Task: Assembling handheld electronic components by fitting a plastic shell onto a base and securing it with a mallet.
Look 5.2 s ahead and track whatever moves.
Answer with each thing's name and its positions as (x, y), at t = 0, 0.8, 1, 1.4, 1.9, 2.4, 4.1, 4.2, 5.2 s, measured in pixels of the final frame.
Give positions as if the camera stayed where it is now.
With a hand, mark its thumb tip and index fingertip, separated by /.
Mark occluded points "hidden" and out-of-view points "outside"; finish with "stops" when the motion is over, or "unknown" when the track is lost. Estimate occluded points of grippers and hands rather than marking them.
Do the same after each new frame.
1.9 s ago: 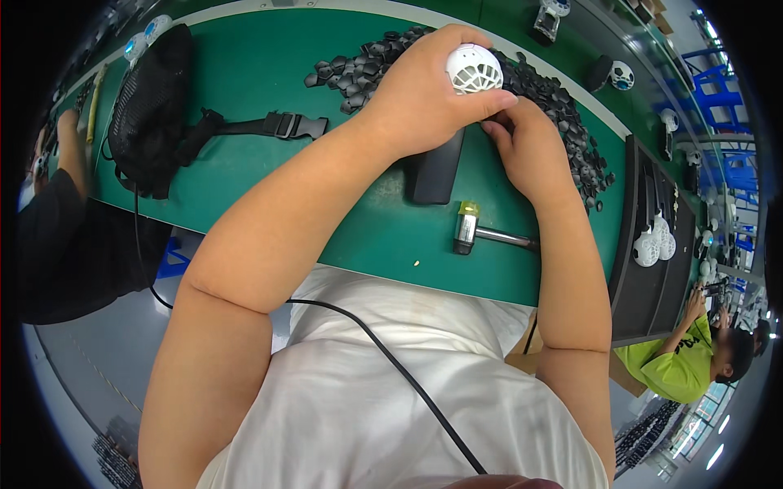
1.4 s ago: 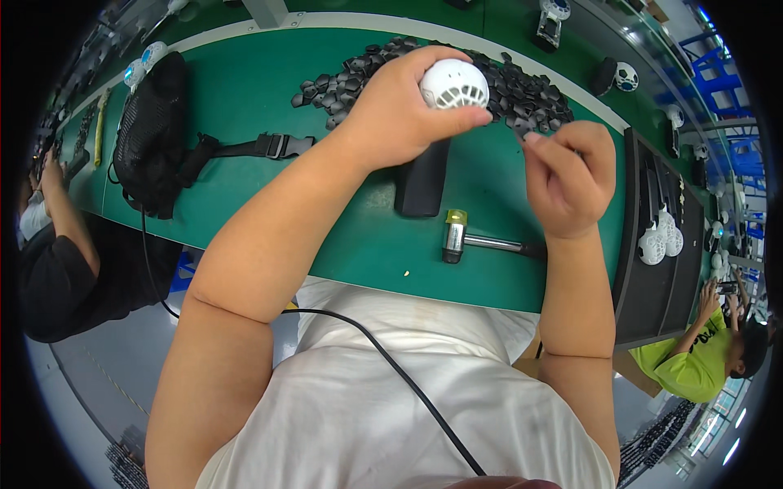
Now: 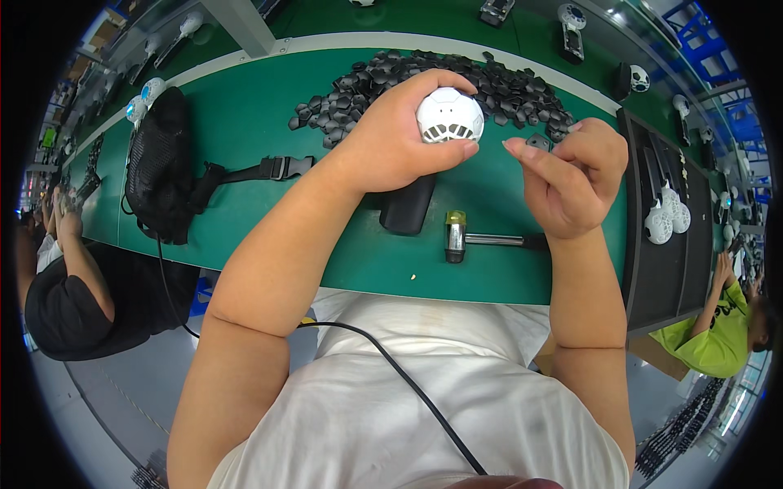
handheld fan with white ball head and black handle: (440, 134) (441, 130) (441, 132) (439, 133) (422, 141) (429, 151) (469, 167) (467, 167) (462, 163)
mallet with yellow tip and black grip: (502, 240) (502, 240) (502, 240) (502, 240) (600, 180) (493, 177) (496, 266) stops
small black pentagon piece: (536, 143) (497, 122) (485, 129) (479, 123) (451, 96) (462, 106) hidden hidden hidden
small black pentagon piece: hidden hidden hidden hidden hidden hidden (508, 157) (504, 157) (491, 139)
left hand: (458, 151)/(470, 93) (468, 149)/(468, 95) (469, 150)/(471, 96) (470, 148)/(470, 100) (419, 64)/(454, 76) (420, 65)/(458, 83) (476, 193)/(485, 134) (475, 193)/(483, 135) (488, 168)/(484, 127)
right hand: (517, 134)/(530, 146) (497, 128)/(508, 126) (493, 131)/(497, 129) (475, 139)/(479, 139) (558, 243)/(555, 221) (550, 238)/(540, 240) (518, 174)/(515, 161) (516, 173)/(512, 160) (513, 279)/(519, 249)

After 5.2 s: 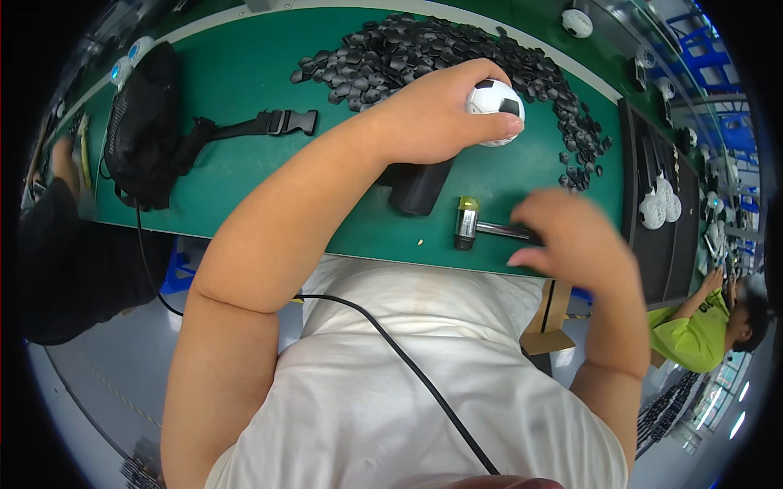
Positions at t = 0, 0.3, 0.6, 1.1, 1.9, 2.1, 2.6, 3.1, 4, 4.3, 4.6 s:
handheld fan with white ball head and black handle: (477, 128) (473, 118) (477, 125) (506, 159) (456, 49) (452, 46) (446, 36) (464, 64) (459, 61) (457, 61) (447, 42)
mallet with yellow tip and black grip: (514, 232) (668, 262) (614, 192) (543, 227) (537, 234) stops
small black pentagon piece: hidden hidden hidden hidden hidden hidden (532, 97) (523, 114) (493, 103) (487, 99) (466, 74)
left hand: (506, 135)/(501, 96) (494, 141)/(498, 90) (488, 146)/(498, 93) (503, 164)/(558, 120) (450, 36)/(474, 65) (455, 45)/(473, 67) (484, 78)/(470, 66) (491, 132)/(476, 81) (489, 127)/(468, 72) (482, 115)/(469, 72) (469, 85)/(474, 56)
right hand: (519, 250)/(526, 220) (606, 246)/(604, 221) (587, 201)/(568, 185) (550, 219)/(551, 213) (572, 169)/(574, 164) (577, 167)/(576, 159) (536, 111)/(543, 99) (531, 122)/(533, 128) (499, 104)/(501, 108) (490, 109)/(495, 110) (531, 233)/(541, 210)

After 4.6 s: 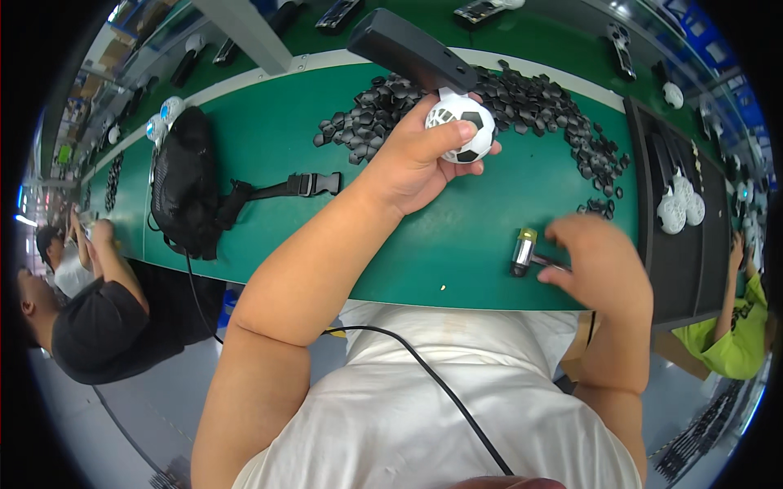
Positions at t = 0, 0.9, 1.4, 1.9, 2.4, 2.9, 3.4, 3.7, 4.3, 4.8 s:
handheld fan with white ball head and black handle: (449, 92) (459, 86) (510, 137) (528, 28) hidden hidden hidden hidden hidden hidden
mallet with yellow tip and black grip: (557, 265) (669, 269) (534, 237) stops
handheld fan with white ball head and black handle: (669, 196) (669, 196) (669, 196) (669, 196) (669, 196) (651, 186) (654, 194) (654, 198) (655, 203) (618, 171)
handheld fan with white ball head and black handle: (679, 175) (679, 175) (679, 175) (679, 175) (679, 175) (671, 172) (670, 177) (668, 180) (669, 186) (637, 149)
handheld fan with white ball head and black handle: (695, 203) (695, 203) (695, 203) (695, 203) (693, 185) (679, 183) (687, 222) (690, 223) (686, 221) (657, 294)
left hand: (473, 132)/(477, 99) (429, 65)/(483, 97) (505, 175)/(486, 123) (480, 133)/(433, 59) (480, 166)/(482, 113) (628, 180)/(660, 162) (630, 186)/(660, 175) (622, 186)/(655, 181) (635, 200)/(650, 198) (603, 179)/(619, 168)
right hand: (554, 262)/(560, 239) (637, 225)/(619, 164) (538, 179)/(567, 118) (559, 35)/(564, 16) (682, 173)/(687, 160) (666, 209)/(679, 184) (672, 251)/(687, 225) (675, 252)/(691, 227) (673, 251)/(689, 225) (641, 321)/(667, 298)

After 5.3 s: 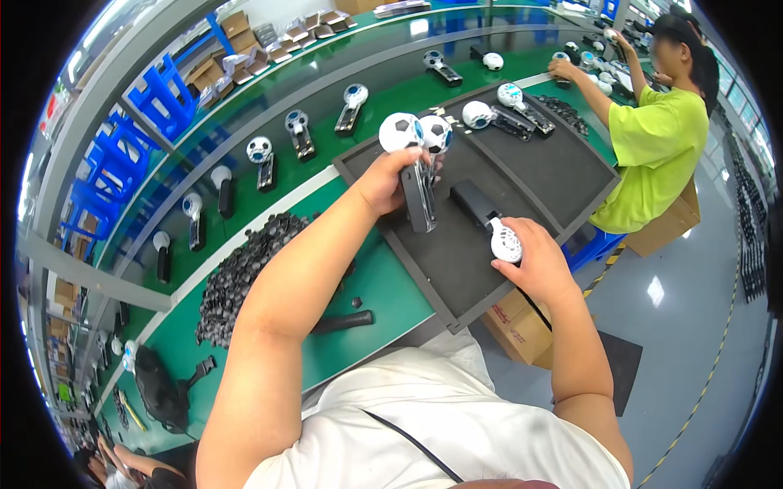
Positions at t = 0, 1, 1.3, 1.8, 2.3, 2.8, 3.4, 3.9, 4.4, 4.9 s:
mallet with yellow tip and black grip: (325, 325) (325, 325) (325, 325) (325, 325) (325, 325) (325, 325) (275, 302) (285, 325) (283, 339) (283, 339)
handheld fan with white ball head and black handle: (410, 165) (225, 294) (213, 320) (219, 323) (219, 330) (218, 328) (223, 325) (222, 332) (224, 326) (233, 329)
handheld fan with white ball head and black handle: (433, 159) (422, 220) stops
handheld fan with white ball head and black handle: (494, 224) (478, 239) stops
small black pentagon piece: hidden hidden (334, 283) (240, 296) (221, 304) (223, 301) (220, 297) (220, 303) hidden hidden
small black pentagon piece: hidden hidden hidden hidden hidden hidden hidden hidden (370, 295) (243, 298)
left hand: (421, 156)/(434, 163) (219, 271)/(243, 265) (203, 299)/(228, 293) (204, 299)/(224, 288) (204, 302)/(211, 285) (206, 302)/(217, 290) (197, 297)/(225, 294) (199, 300)/(222, 294) (233, 310)/(218, 289) (245, 321)/(228, 292)
right hand: (503, 265)/(507, 223) (398, 292)/(386, 263) (348, 290)/(343, 279) (247, 298)/(238, 302) (227, 307)/(226, 305) (225, 308)/(233, 307) (255, 327)/(255, 323) (299, 334)/(299, 327) (376, 299)/(373, 290) (250, 302)/(252, 303)

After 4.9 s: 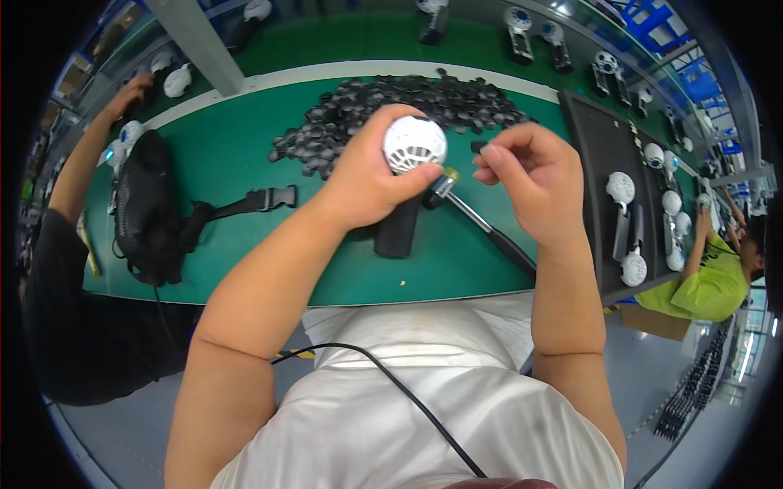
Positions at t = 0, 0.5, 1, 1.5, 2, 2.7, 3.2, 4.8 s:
mallet with yellow tip and black grip: (487, 229) (487, 229) (487, 229) (487, 229) (487, 229) (487, 229) (487, 229) (567, 201)
handheld fan with white ball head and black handle: (407, 171) (403, 177) (412, 195) (409, 199) (405, 188) (422, 201) (428, 192) (428, 182)
small black pentagon piece: (478, 147) (438, 163) (446, 185) (440, 195) (431, 166) hidden hidden hidden
small black pentagon piece: hidden hidden hidden hidden (536, 201) (526, 203) (450, 179) (444, 160)
left hand: (424, 171)/(416, 118) (432, 183)/(424, 130) (438, 206)/(440, 147) (445, 222)/(442, 154) (437, 190)/(430, 133) (438, 219)/(442, 151) (446, 209)/(438, 152) (439, 197)/(429, 145)
right hand: (490, 160)/(489, 162) (443, 173)/(444, 166) (438, 189)/(418, 130) (430, 198)/(421, 138) (539, 214)/(542, 207) (530, 207)/(536, 208) (451, 183)/(453, 176) (552, 238)/(536, 188)

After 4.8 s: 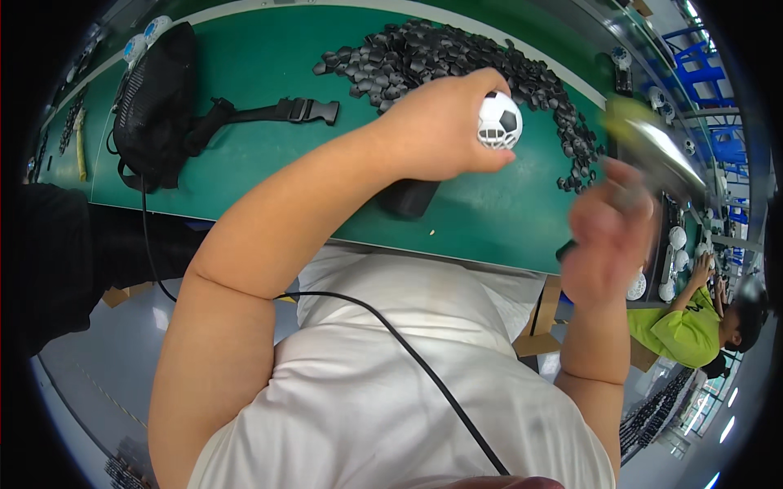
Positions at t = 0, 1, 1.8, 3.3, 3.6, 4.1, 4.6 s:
mallet with yellow tip and black grip: (624, 196) (548, 174) (593, 204) (515, 195) stops
handheld fan with white ball head and black handle: (485, 137) (469, 132) (473, 148) (442, 194) (431, 244) (426, 44) (463, 55)
small black pentagon piece: (508, 121) (509, 127) (508, 148) hidden hidden hidden hidden
left hand: (493, 154)/(495, 102) (496, 155)/(513, 109) (492, 182)/(519, 125) (446, 199)/(482, 161) (426, 249)/(466, 209) (406, 43)/(418, 33) (444, 54)/(470, 59)
right hand: (608, 223)/(606, 172) (546, 195)/(549, 176) (564, 210)/(574, 184) (546, 178)/(552, 176) (539, 162)/(546, 158) (541, 164)/(546, 163) (531, 114)/(531, 98)

